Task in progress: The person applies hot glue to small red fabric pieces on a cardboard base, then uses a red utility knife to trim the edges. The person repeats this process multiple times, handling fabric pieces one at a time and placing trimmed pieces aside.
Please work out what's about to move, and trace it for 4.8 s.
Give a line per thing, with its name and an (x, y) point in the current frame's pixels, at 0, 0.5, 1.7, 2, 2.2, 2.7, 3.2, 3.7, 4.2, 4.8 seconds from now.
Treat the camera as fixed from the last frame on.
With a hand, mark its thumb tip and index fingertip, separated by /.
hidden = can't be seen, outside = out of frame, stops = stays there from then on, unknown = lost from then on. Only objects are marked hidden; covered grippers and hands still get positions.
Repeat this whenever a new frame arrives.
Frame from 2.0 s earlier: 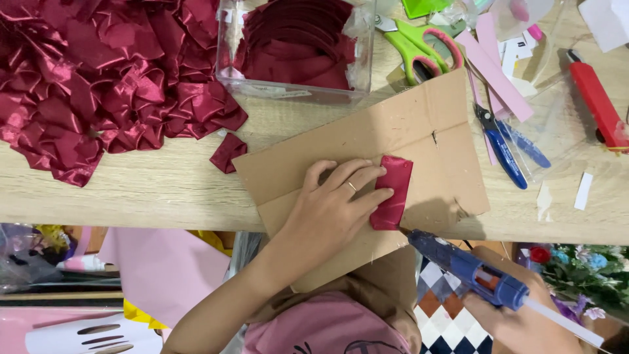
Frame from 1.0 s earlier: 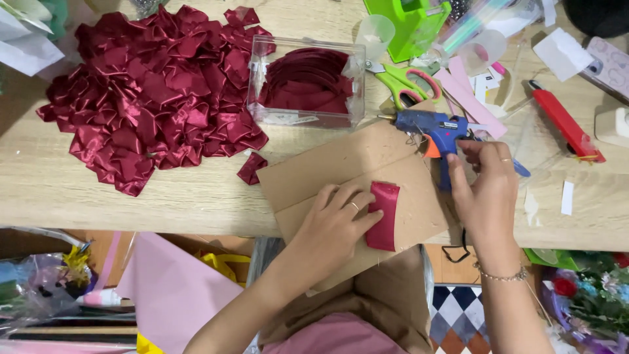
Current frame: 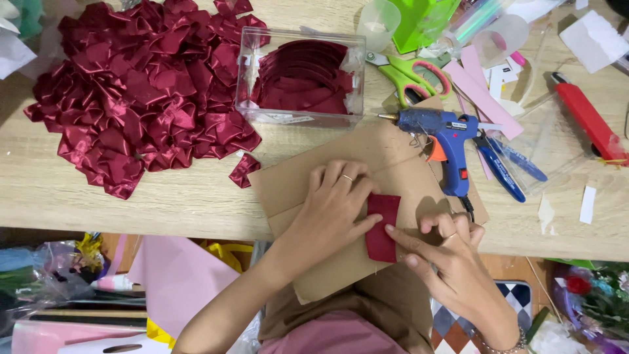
small dark red satin piece: (382, 227) (382, 234) (390, 229) (390, 229) (389, 228) (390, 227) (392, 233) (393, 229) (398, 235) (397, 238)
red utility knife: (590, 118) (590, 118) (593, 191) (532, 202) (519, 219) (480, 223) (472, 243) (484, 248) (494, 243) (483, 219)
left hand: (379, 218)/(370, 194) (372, 213)/(373, 212) (366, 202)/(377, 216) (369, 204)/(378, 216) (370, 205)/(380, 213) (374, 207)/(381, 214) (383, 193)/(391, 199) (388, 189)/(393, 190) (392, 201)/(392, 204) (391, 205)/(387, 208)
right hand: (412, 252)/(390, 232) (408, 258)/(389, 233) (621, 175)/(615, 161) (538, 217)/(541, 175) (496, 233)/(506, 207) (480, 201)/(469, 230) (453, 216)/(451, 237) (479, 228)/(471, 248) (489, 225)/(484, 243) (464, 197)/(469, 222)

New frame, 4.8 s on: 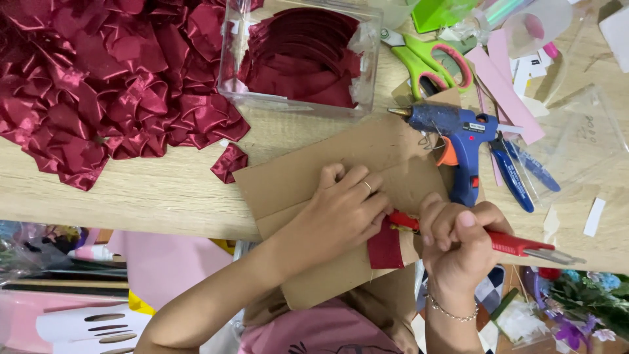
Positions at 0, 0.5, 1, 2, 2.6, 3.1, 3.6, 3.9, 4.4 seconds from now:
small dark red satin piece: (384, 245) (383, 247) (394, 241) (406, 252) (410, 241) (408, 239) (403, 245) (396, 240) (396, 241)
red utility knife: (477, 237) (469, 243) (472, 224) (527, 295) (518, 289) (505, 286) (526, 311) (510, 310) (510, 310)
left hand: (380, 208)/(376, 212) (381, 215)/(374, 217) (386, 217)/(390, 213) (386, 247)/(378, 249) (395, 254)/(401, 247) (409, 262)/(402, 251) (386, 246)/(383, 256) (394, 261)/(382, 256) (405, 261)/(386, 253)
right hand: (460, 213)/(462, 238) (447, 223)/(449, 252) (456, 203)/(454, 223) (542, 274)/(519, 297) (522, 265)/(506, 289) (505, 260)/(490, 286) (525, 288)/(513, 314) (497, 286)/(490, 312) (498, 290)/(492, 314)

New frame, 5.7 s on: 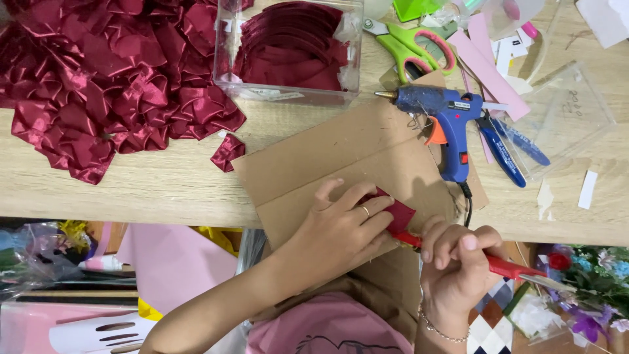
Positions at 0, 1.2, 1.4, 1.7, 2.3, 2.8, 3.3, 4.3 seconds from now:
small dark red satin piece: (393, 211) (389, 205) (390, 205) (388, 205) (387, 205) (387, 204) (385, 203) (376, 201)
red utility knife: (480, 261) (456, 279) (455, 278) (475, 291) (475, 272) (474, 269) (476, 273) (459, 260)
left hand: (394, 232)/(380, 224) (393, 229)/(381, 225) (385, 223)/(380, 226) (399, 231)/(383, 226) (406, 231)/(378, 228) (408, 226)/(380, 229) (379, 213)/(381, 222) (380, 215)/(380, 207)
right hand: (461, 236)/(462, 257) (449, 252)/(425, 275) (448, 256)/(431, 275) (474, 269)/(459, 292) (475, 247)/(461, 268) (474, 245)/(462, 264) (478, 252)/(466, 272) (459, 239)/(445, 253)

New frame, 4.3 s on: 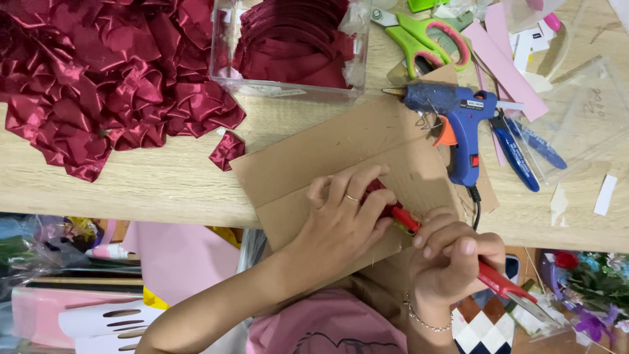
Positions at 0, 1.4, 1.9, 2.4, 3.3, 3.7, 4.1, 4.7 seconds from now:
red utility knife: (467, 261) (467, 230) (454, 231) (463, 221) (515, 215) (477, 231) (495, 224) (520, 227)
left hand: (384, 211)/(385, 203) (374, 225)/(380, 216) (370, 224)/(374, 222) (372, 226)/(385, 212) (376, 228)/(389, 218) (377, 232)/(388, 218) (372, 232)/(388, 220) (371, 231)/(385, 221)
right hand: (468, 239)/(452, 253) (464, 199)/(458, 222) (450, 203)/(445, 225) (462, 190)/(458, 212) (514, 183)/(506, 217) (466, 200)/(464, 227) (483, 193)/(485, 228) (512, 192)/(511, 224)

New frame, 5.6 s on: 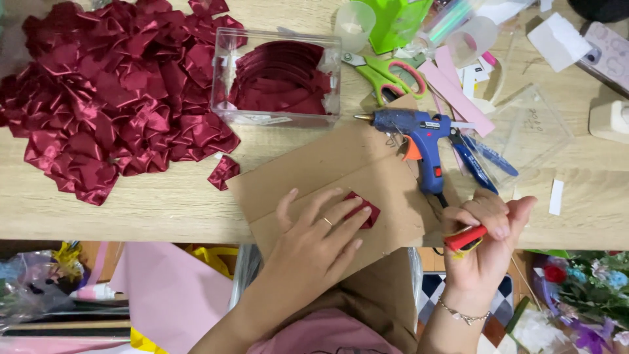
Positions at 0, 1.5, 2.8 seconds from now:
small dark red satin piece: (361, 210) (387, 240) hidden
red utility knife: (470, 236) (431, 251) (513, 223)
left hand: (357, 235)/(367, 213) (381, 244)/(384, 234) (77, 25)/(79, 22)
right hand: (533, 201)/(507, 221) (398, 237)/(399, 246) (518, 227)/(530, 218)

